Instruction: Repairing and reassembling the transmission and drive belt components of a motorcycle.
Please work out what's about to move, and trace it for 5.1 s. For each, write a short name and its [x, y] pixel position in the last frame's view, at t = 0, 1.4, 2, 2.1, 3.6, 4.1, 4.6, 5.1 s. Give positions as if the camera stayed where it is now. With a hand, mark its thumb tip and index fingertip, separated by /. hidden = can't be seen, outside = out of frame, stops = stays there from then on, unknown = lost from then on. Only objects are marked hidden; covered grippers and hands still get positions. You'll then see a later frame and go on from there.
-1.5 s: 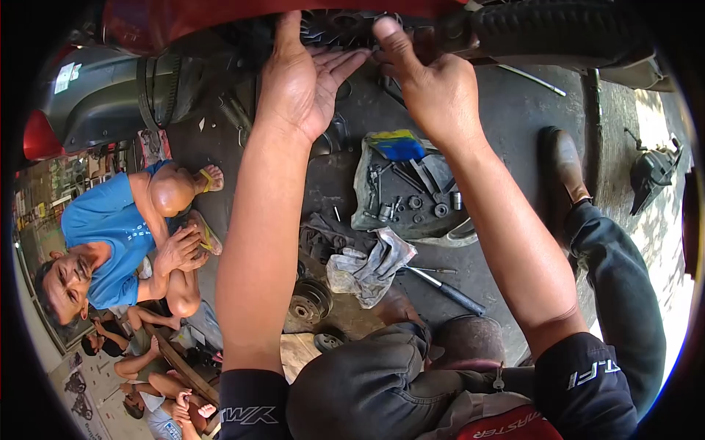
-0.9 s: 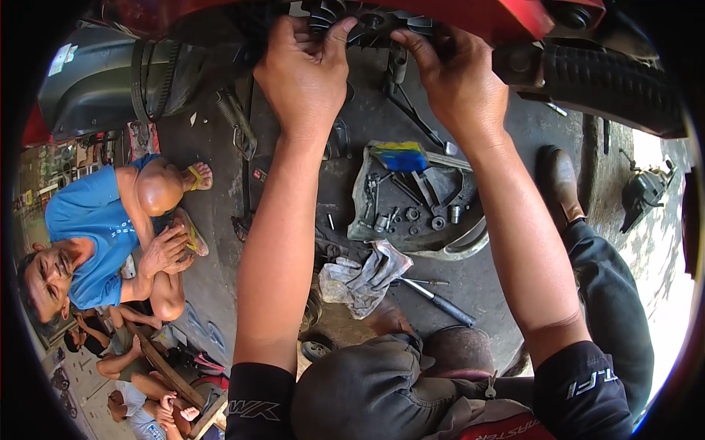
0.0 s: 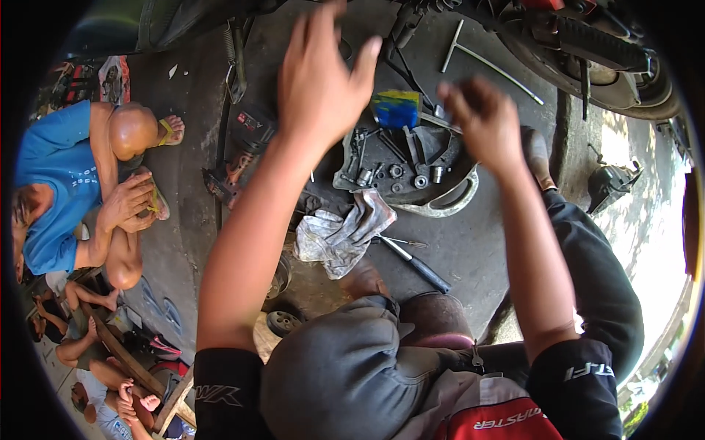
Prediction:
thick splined washer: [395, 170] outside hidden hidden hidden hidden hidden hidden
dark flat washer: [397, 188] [397, 188] [397, 188] [397, 188] hidden outside hidden hidden
left hand: [377, 41]/[345, 12] outside/[404, 4] outside outside outside outside outside outside
right hand: [441, 88]/[454, 102] outside [442, 27]/[445, 32] [446, 33]/[448, 39] [399, 138]/[397, 136] [425, 7]/[416, 10] outside outside

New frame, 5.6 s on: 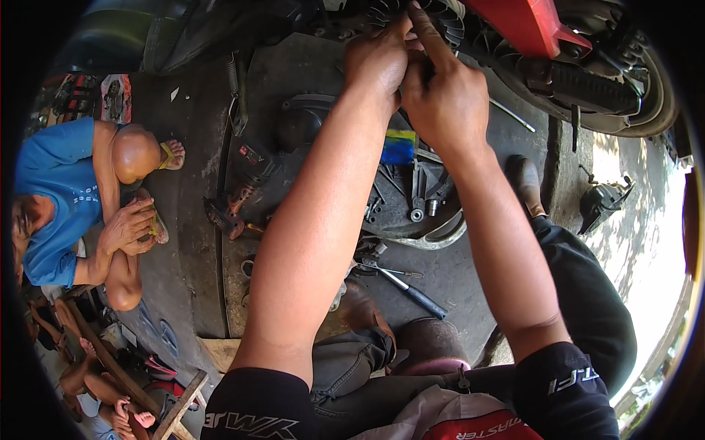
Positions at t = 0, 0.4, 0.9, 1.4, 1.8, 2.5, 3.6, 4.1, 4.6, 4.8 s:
steel hex nut: hidden hidden hidden hidden [428, 184] [434, 98] hidden hidden hidden hidden
right hand: [410, 57]/[421, 15] [436, 105]/[444, 71] [412, 214]/[410, 208] [383, 212]/[378, 204] [433, 197]/[418, 175] [433, 109]/[419, 93] [411, 39]/[424, 39] [410, 42]/[423, 45] [407, 42]/[422, 49] [410, 36]/[428, 42]

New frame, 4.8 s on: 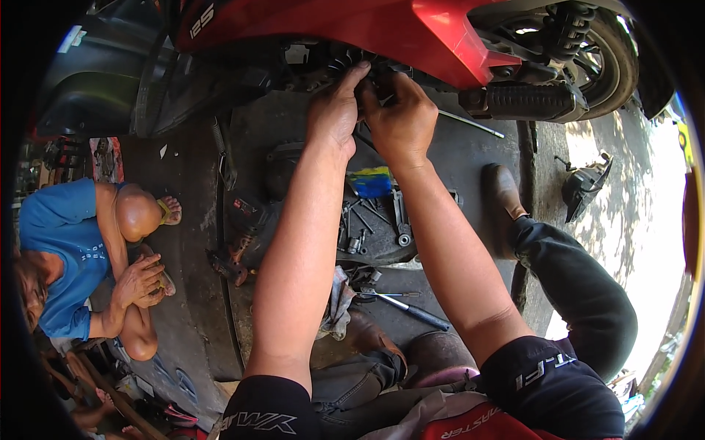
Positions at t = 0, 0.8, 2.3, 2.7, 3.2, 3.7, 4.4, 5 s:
finned drive pulley face: [370, 65] [377, 78] [366, 68] [368, 69] [368, 68] [370, 68] stops
chrome socket: [354, 245] [354, 245] [370, 80] [369, 84] [373, 78] [370, 80] [367, 83] [366, 85]
right hand: [367, 83]/[384, 84] [367, 145]/[378, 138] [375, 80]/[360, 88] [382, 81]/[361, 93] [382, 77]/[358, 88] [378, 77]/[351, 89] [381, 80]/[359, 89] [381, 78]/[360, 90]

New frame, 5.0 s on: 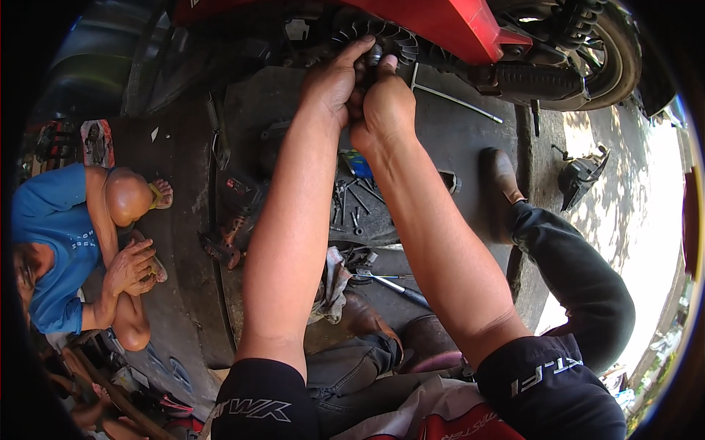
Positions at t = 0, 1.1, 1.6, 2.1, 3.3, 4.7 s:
finned drive pulley face: [377, 42] [381, 41] [390, 40] [390, 40] [390, 40] [354, 58]
cordless impact wrench: [230, 228] [230, 228] [230, 228] [230, 228] [299, 305] [387, 137]
chrome socket: [374, 55] [380, 53] [310, 170] hidden [245, 267] [362, 68]
left hand: [368, 37]/[365, 56] [375, 38]/[372, 56] [316, 154]/[316, 153] [271, 317]/[276, 321] [223, 268]/[235, 256] [365, 66]/[358, 74]
right hand: [385, 53]/[363, 64] [382, 50]/[373, 60] [305, 210]/[310, 208] [349, 288]/[353, 273] [333, 312]/[298, 270] [395, 156]/[397, 115]

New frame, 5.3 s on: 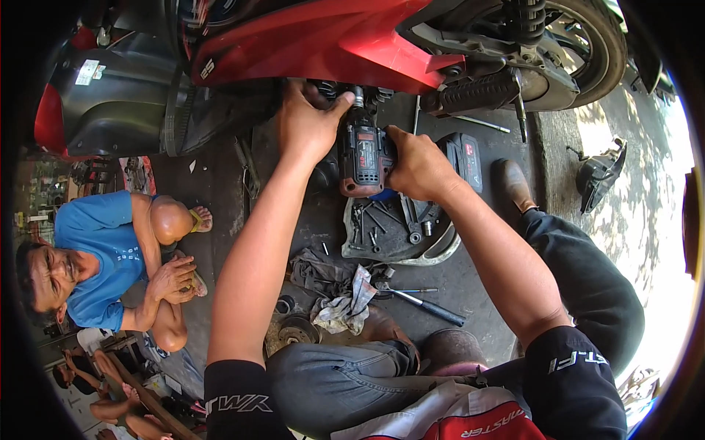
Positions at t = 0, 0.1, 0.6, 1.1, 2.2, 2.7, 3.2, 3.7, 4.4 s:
left hand: [348, 97]/[319, 84] [351, 98]/[320, 69] [362, 94]/[351, 80] [362, 91]/[351, 73] [362, 93]/[350, 81] [364, 93]/[350, 86] [364, 92]/[349, 86] [365, 92]/[349, 78] [364, 93]/[344, 66]
right hand: [390, 173]/[389, 137] [388, 173]/[388, 140] [390, 178]/[390, 160] stops

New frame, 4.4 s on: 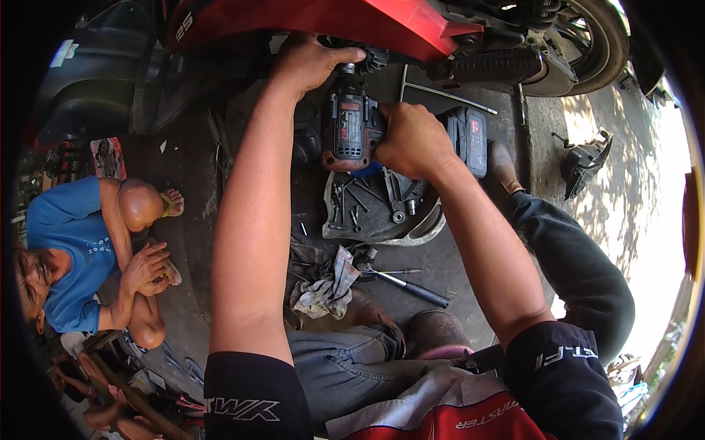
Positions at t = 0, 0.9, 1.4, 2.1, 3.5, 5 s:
finned drive pulley face: [355, 54] [356, 55] [356, 53] [356, 52] [335, 62] [335, 62]
cordless impact wrench: [369, 132] [369, 133] [368, 132] [370, 133] [257, 223] [269, 246]
chrome socket: [347, 68] [347, 70] [348, 69] [350, 72] [259, 281] hidden
left hand: [359, 63]/[338, 36] [360, 59]/[347, 53] [361, 56]/[345, 42] [352, 60]/[330, 32] [248, 271]/[256, 269] [334, 324]/[324, 312]
right hand: [384, 148]/[385, 129] [387, 148]/[388, 130] [383, 148]/[385, 127] [390, 153]/[390, 119] [264, 242]/[277, 218] [377, 268]/[370, 268]

